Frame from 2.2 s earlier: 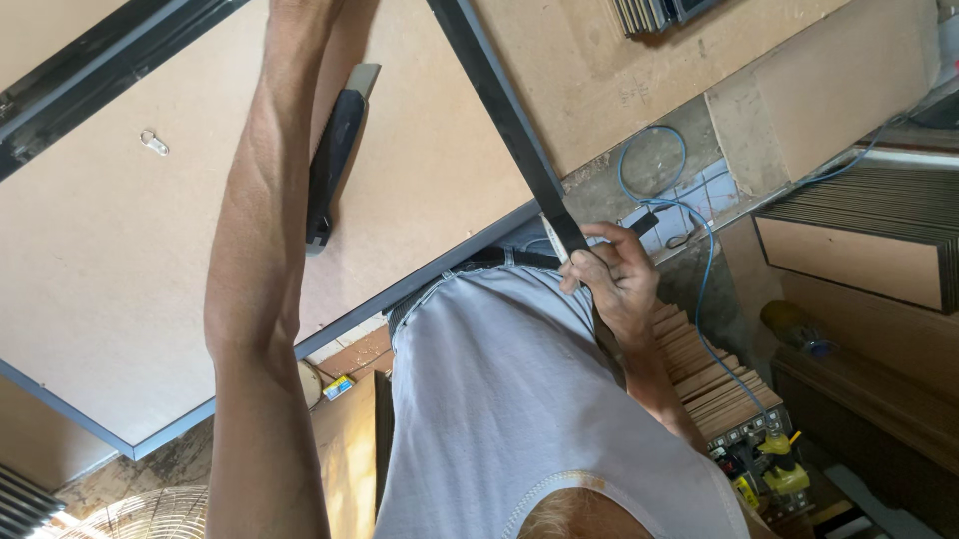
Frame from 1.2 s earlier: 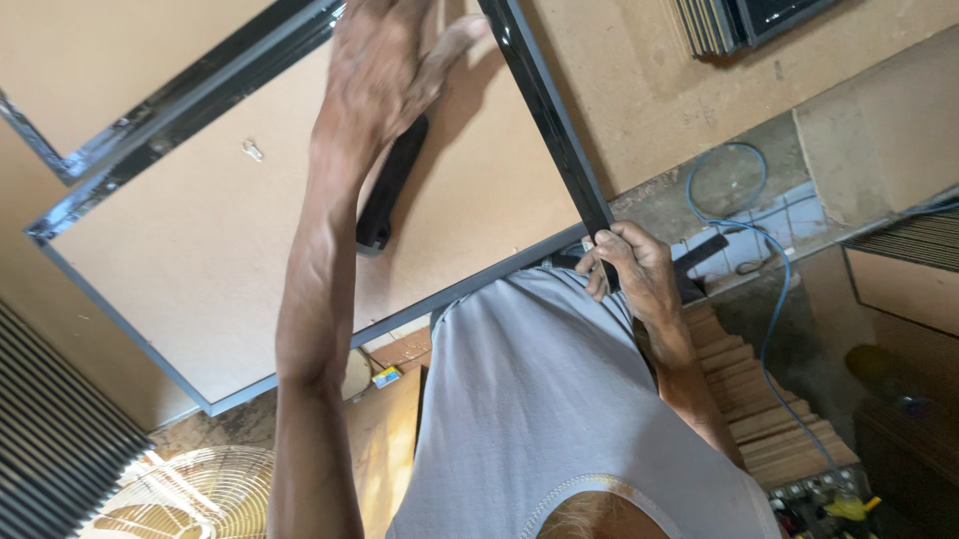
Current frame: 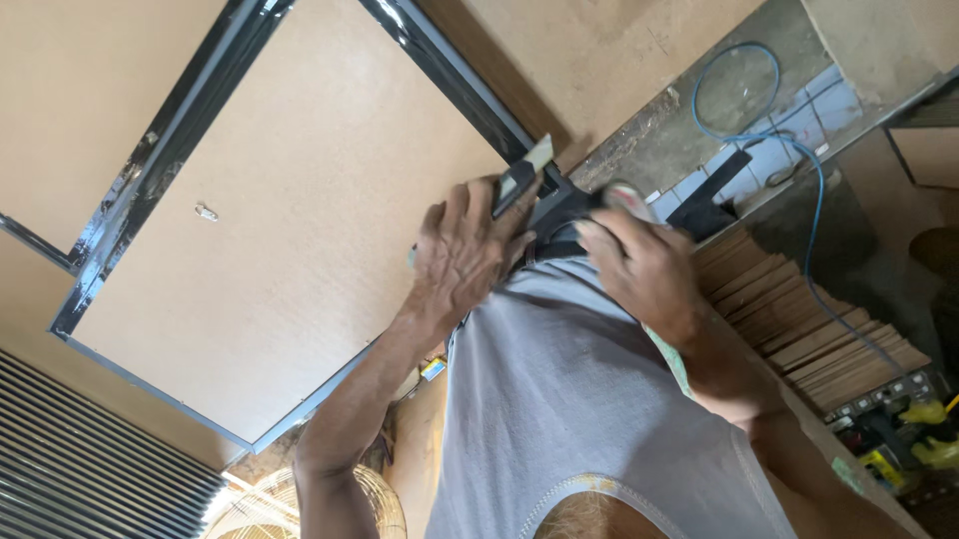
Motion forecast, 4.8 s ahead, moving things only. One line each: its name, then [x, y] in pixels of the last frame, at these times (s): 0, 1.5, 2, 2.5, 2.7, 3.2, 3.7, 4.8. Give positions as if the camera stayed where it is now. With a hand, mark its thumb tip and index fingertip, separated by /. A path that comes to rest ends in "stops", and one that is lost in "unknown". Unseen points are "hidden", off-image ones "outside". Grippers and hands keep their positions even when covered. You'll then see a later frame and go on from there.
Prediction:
black utility knife: [502, 192] [205, 402] [205, 402] [205, 402] [205, 402] [205, 402] [205, 402] hidden
roll of black tape: [619, 210] [249, 452] [235, 409] [347, 437] [349, 428] [351, 427] [339, 418] [334, 418]
left hand: [514, 236]/[538, 183] [146, 319]/[139, 319] [130, 262]/[64, 252] unknown
right hand: [607, 231]/[604, 231] [244, 464]/[237, 403] [234, 432]/[237, 370] [357, 457]/[359, 428] [354, 441]/[360, 413] [342, 424]/[353, 400] [332, 411]/[335, 404] [324, 411]/[330, 411]

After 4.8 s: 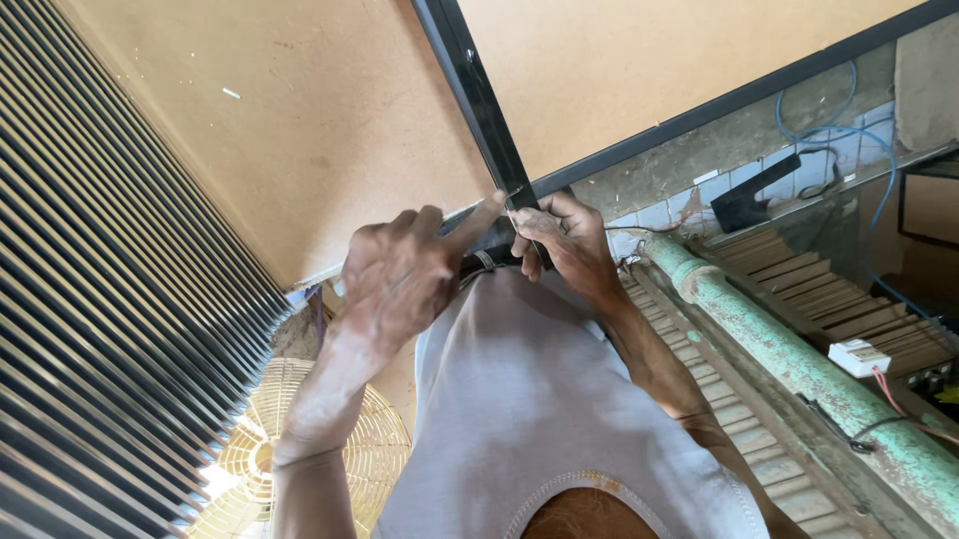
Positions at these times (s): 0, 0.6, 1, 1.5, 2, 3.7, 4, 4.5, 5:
black utility knife: hidden [474, 145] [597, 34] outside outside outside outside outside outside
roll of black tape: [530, 234] [636, 224] [860, 35] outside outside outside outside outside outside
left hand: [448, 241]/[490, 193] [536, 182]/[436, 69] [577, 6]/outside outside [464, 151]/[457, 159] [707, 40]/[653, 20] outside [469, 185]/[461, 135] outside
right hand: [525, 218]/[520, 225] [661, 238]/[654, 237] [906, 39]/[896, 33] outside outside outside outside outside outside

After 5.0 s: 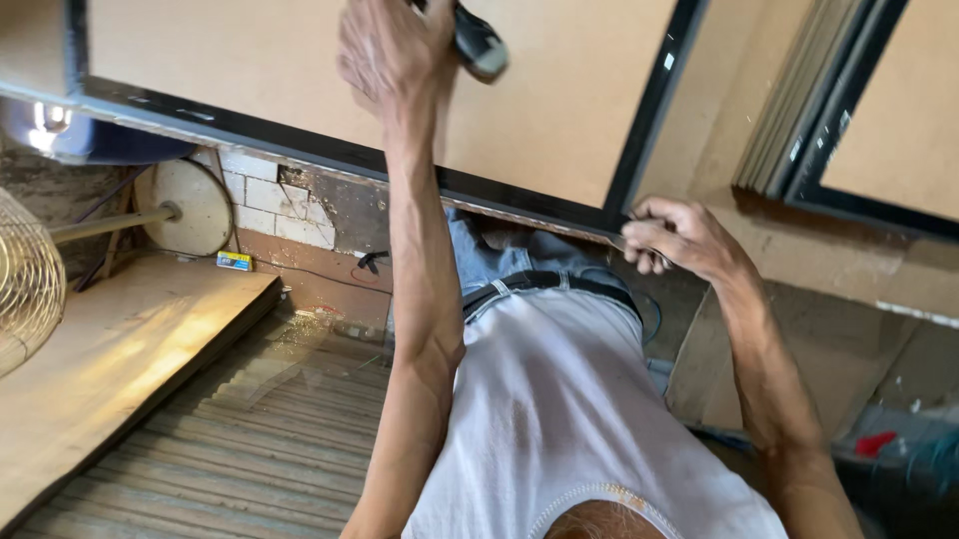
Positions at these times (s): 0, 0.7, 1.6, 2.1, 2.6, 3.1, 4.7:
black utility knife: [457, 30] [590, 312] [460, 238] outside outside outside [380, 91]
roll of black tape: [641, 243] [612, 247] [667, 234] [681, 179] outside outside outside
black picture frame with brown backing: [367, 67] [367, 67] [367, 67] [379, 15] outside outside outside
left hand: outside/[405, 2] [578, 310]/[583, 247] [449, 238]/[451, 190] outside/[78, 9] outside outside outside
right hand: [631, 229]/[631, 235] [601, 237]/[599, 247] [624, 245]/[664, 201] [637, 179]/[695, 159] outside outside outside

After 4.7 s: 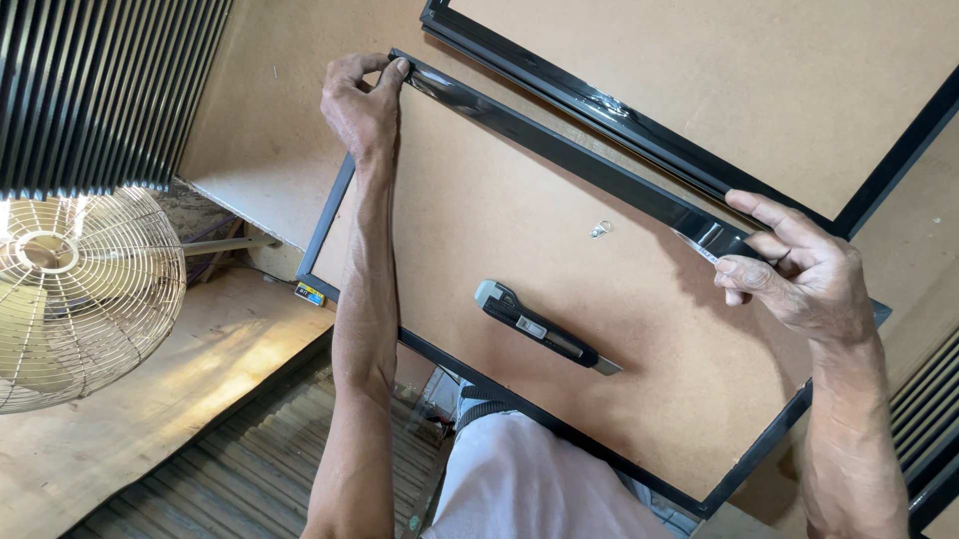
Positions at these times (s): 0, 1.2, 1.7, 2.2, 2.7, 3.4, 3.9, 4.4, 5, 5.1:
black utility knife: [545, 328] [545, 328] [545, 328] [545, 328] [545, 328] [792, 417] [862, 411] outside stops
roll of black tape: [719, 247] [911, 363] [882, 351] [890, 352] [895, 369] [833, 336] [904, 317] [813, 452] [747, 451] [750, 449]
left hand: [400, 67]/[382, 61] [455, 115]/[426, 85] [854, 336]/[904, 306] [702, 227]/[718, 138] unknown
right hand: [725, 263]/[741, 197] [874, 350]/[889, 342] [856, 337]/[865, 330] [882, 333]/[888, 328] [892, 340]/[887, 321] [847, 301]/[834, 307] [913, 317]/[906, 335] [827, 452]/[822, 424] [727, 461]/[794, 439] [730, 461]/[796, 438]

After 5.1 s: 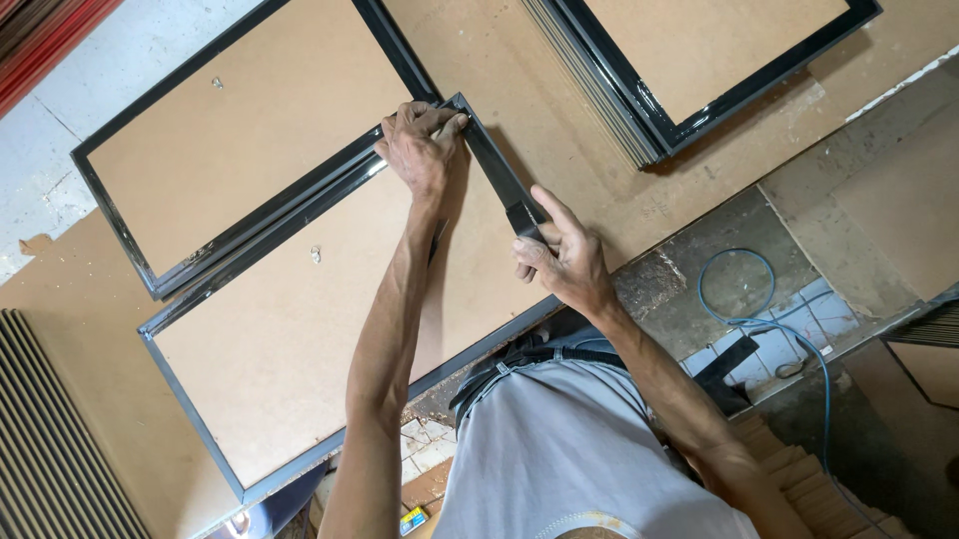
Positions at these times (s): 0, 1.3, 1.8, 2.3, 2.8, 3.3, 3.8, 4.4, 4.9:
black utility knife: [436, 244] [436, 244] [436, 244] [436, 244] [513, 300] [554, 332] [558, 302] [340, 328] [300, 393]
roll of black tape: [526, 226] [607, 334] [616, 345] [617, 339] [606, 340] [587, 340] [652, 333] [529, 284] [267, 426]
right hand: [519, 246]/[537, 189] [617, 340]/[619, 311] [608, 324]/[617, 305] [608, 313]/[610, 303] [592, 325]/[594, 335] [584, 326]/[582, 334] [642, 339]/[645, 343] [523, 307]/[516, 274] [256, 439]/[259, 400]

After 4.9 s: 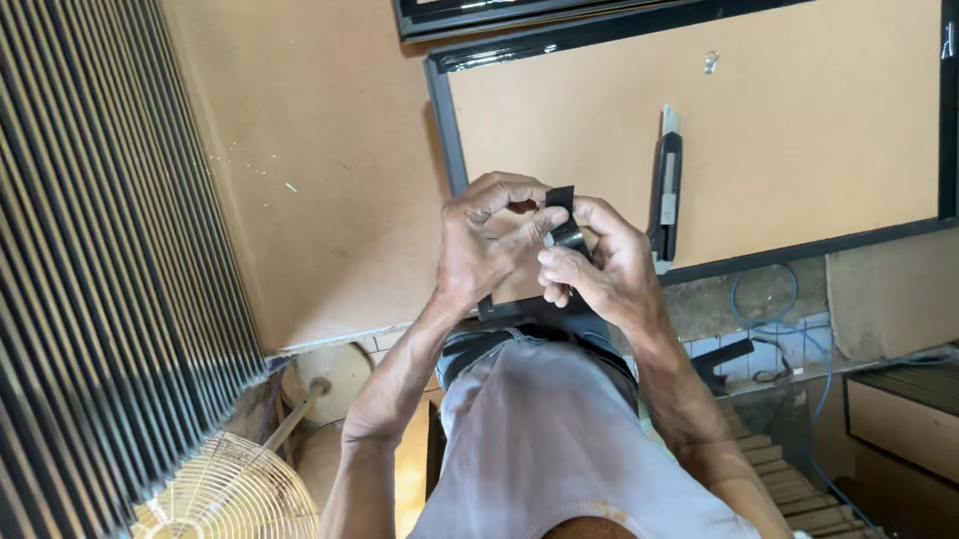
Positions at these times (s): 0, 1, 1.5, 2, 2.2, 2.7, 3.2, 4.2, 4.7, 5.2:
black utility knife: [667, 187] [667, 187] [667, 187] [667, 187] [667, 187] [667, 187] [667, 187] [435, 299] [477, 284] [639, 191]
roll of black tape: [565, 240] [491, 284] [534, 371] [522, 367] [520, 372] [507, 366] [493, 360] [503, 356] [563, 350] [777, 234]
left hand: [560, 219]/[552, 196] [471, 89]/[432, 30] unknown
right hand: [548, 250]/[548, 208] [489, 293]/[516, 243] [539, 394]/[560, 364] [522, 348]/[539, 337] [519, 351]/[539, 340] [516, 341]/[518, 332] [494, 340]/[491, 337] [504, 347]/[504, 347] [582, 367]/[586, 362] [804, 239]/[798, 228]

